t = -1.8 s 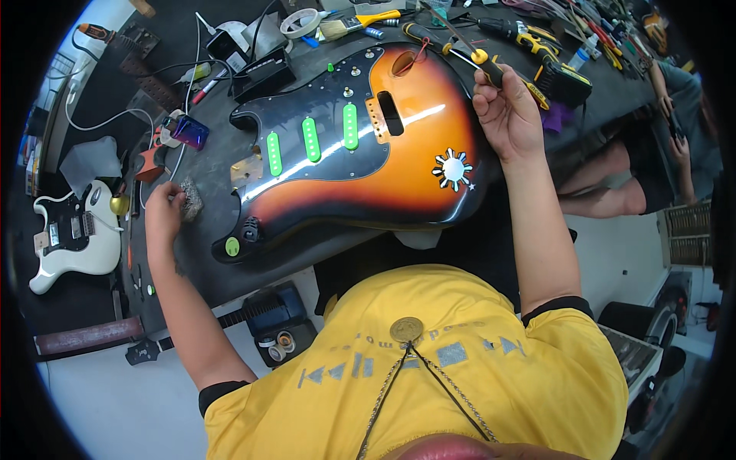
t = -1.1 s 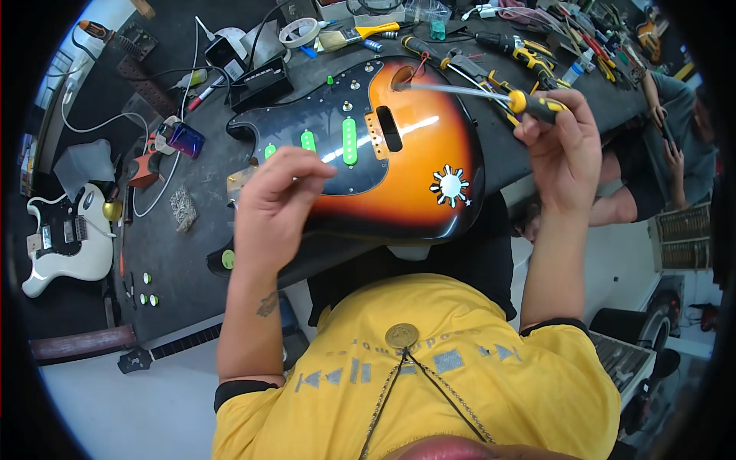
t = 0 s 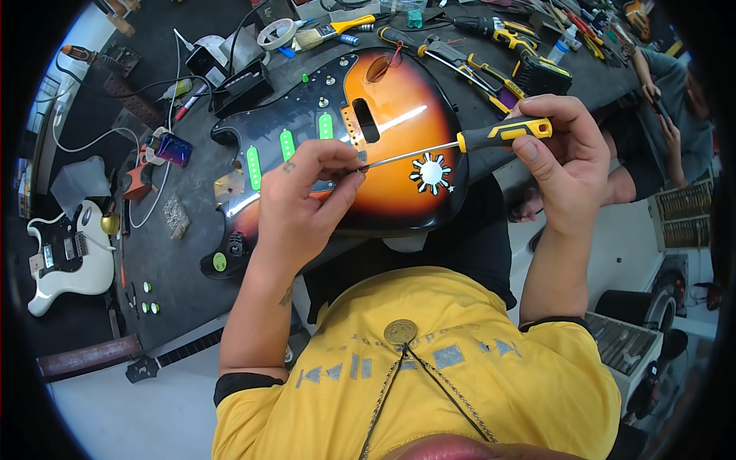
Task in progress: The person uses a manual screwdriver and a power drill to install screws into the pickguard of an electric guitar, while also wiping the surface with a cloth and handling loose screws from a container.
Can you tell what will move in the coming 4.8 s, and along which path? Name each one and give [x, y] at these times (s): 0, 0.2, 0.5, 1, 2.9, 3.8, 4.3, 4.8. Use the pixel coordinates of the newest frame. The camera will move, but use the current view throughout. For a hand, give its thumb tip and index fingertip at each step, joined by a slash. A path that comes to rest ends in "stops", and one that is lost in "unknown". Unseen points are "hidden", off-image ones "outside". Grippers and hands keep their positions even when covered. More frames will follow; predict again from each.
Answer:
yellow and black screwdriver: [469, 140] [460, 144] [382, 96] [336, 101] hidden hidden hidden [323, 141]
small metal screw: [359, 169] [359, 170] [363, 150] [362, 155] hidden hidden hidden hidden
left hand: [355, 175]/[350, 155] [356, 173]/[356, 151] [361, 157]/[357, 128] [354, 155]/[355, 133] [354, 165]/[354, 163] [346, 167]/[351, 151] [352, 159]/[355, 143] [349, 160]/[348, 152]
right hand: [515, 143]/[527, 105] [506, 149]/[517, 106] [393, 73]/[380, 31] [329, 94]/[332, 66] [340, 152]/[330, 142] [331, 142]/[361, 132] [334, 157]/[324, 147] [352, 138]/[338, 123]

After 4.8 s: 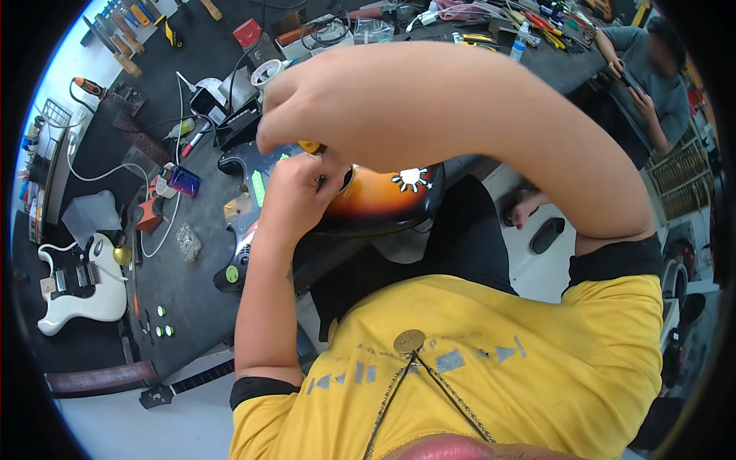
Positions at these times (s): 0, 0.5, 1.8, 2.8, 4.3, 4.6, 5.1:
yellow and black screwdriver: [313, 147] [324, 133] [315, 111] [318, 111] [353, 79] [499, 65] [504, 98]
left hand: [339, 173]/[337, 166] [348, 170]/[346, 161] [341, 162]/[341, 156] [345, 163]/[348, 157] [250, 175]/[241, 138] [171, 239]/[169, 231] [184, 236]/[182, 230]
right hand: [334, 143]/[323, 133] [325, 150]/[313, 133] [336, 100]/[306, 94] [336, 108]/[326, 91] [350, 59]/[365, 49] [527, 56]/[507, 59] [531, 89]/[513, 94]

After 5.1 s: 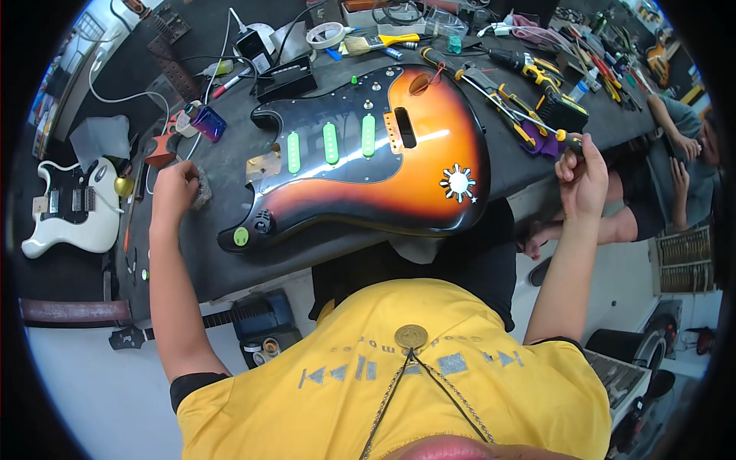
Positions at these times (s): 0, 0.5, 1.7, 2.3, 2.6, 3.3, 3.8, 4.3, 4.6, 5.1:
yellow and black screwdriver: [562, 136] [552, 140] [534, 130] [553, 146] [536, 113] [491, 87] [443, 88] [424, 88] [430, 83] [414, 78]
small metal screw: hidden hidden hidden [388, 99] [387, 108] stops
left hand: [193, 182]/[193, 175] [195, 180]/[193, 174] [298, 125]/[298, 120] [380, 95]/[387, 92] [378, 106]/[384, 97] [380, 116]/[388, 107] stops
right hand: [590, 136]/[572, 135] [580, 140]/[561, 138] [568, 129]/[547, 125] [583, 141]/[565, 138] [570, 106]/[548, 103] [526, 73]/[514, 72] [460, 86]/[471, 73] [416, 101]/[454, 82] [401, 98]/[455, 83] [405, 77]/[453, 78]

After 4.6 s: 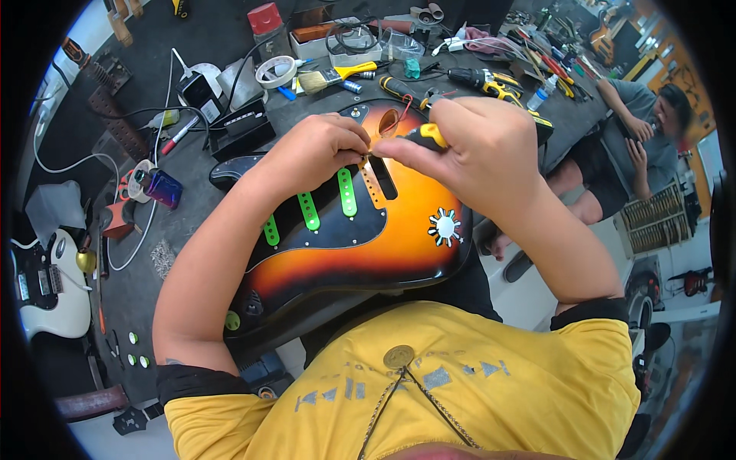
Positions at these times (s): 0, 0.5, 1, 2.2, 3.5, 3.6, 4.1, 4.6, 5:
yellow and black screwdriver: [419, 137] [403, 132] [410, 122] [415, 120] [391, 103] [383, 129] [389, 127] [380, 102] [374, 117]
left hand: [356, 161]/[365, 151] [356, 159]/[363, 148] [368, 156]/[369, 147] [367, 155]/[367, 150] [367, 153]/[367, 149] [366, 151]/[366, 150] [364, 149]/[364, 147] [364, 150]/[361, 146] [361, 143]/[359, 144]
right hand: [390, 158]/[444, 134] [396, 136]/[441, 127] [432, 131]/[438, 109] [440, 146]/[426, 110] [440, 125]/[434, 99] [411, 136]/[414, 106] [378, 117]/[404, 100] [398, 108]/[404, 101] [383, 100]/[386, 91]

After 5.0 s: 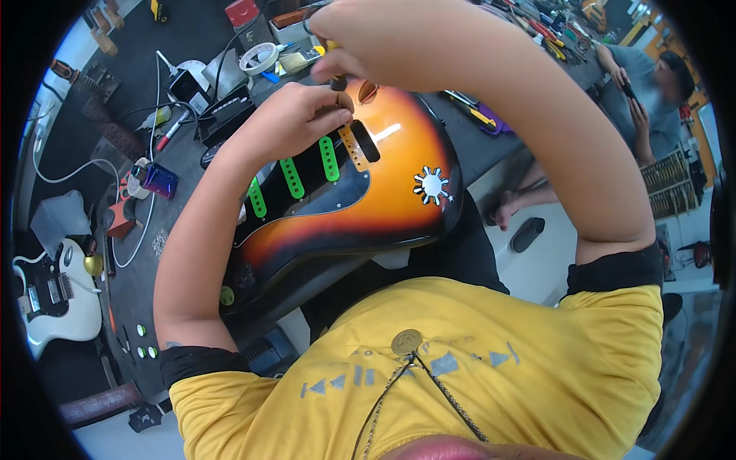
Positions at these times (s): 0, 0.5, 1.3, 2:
yellow and black screwdriver: [337, 78] [332, 89] [321, 79] [329, 89]

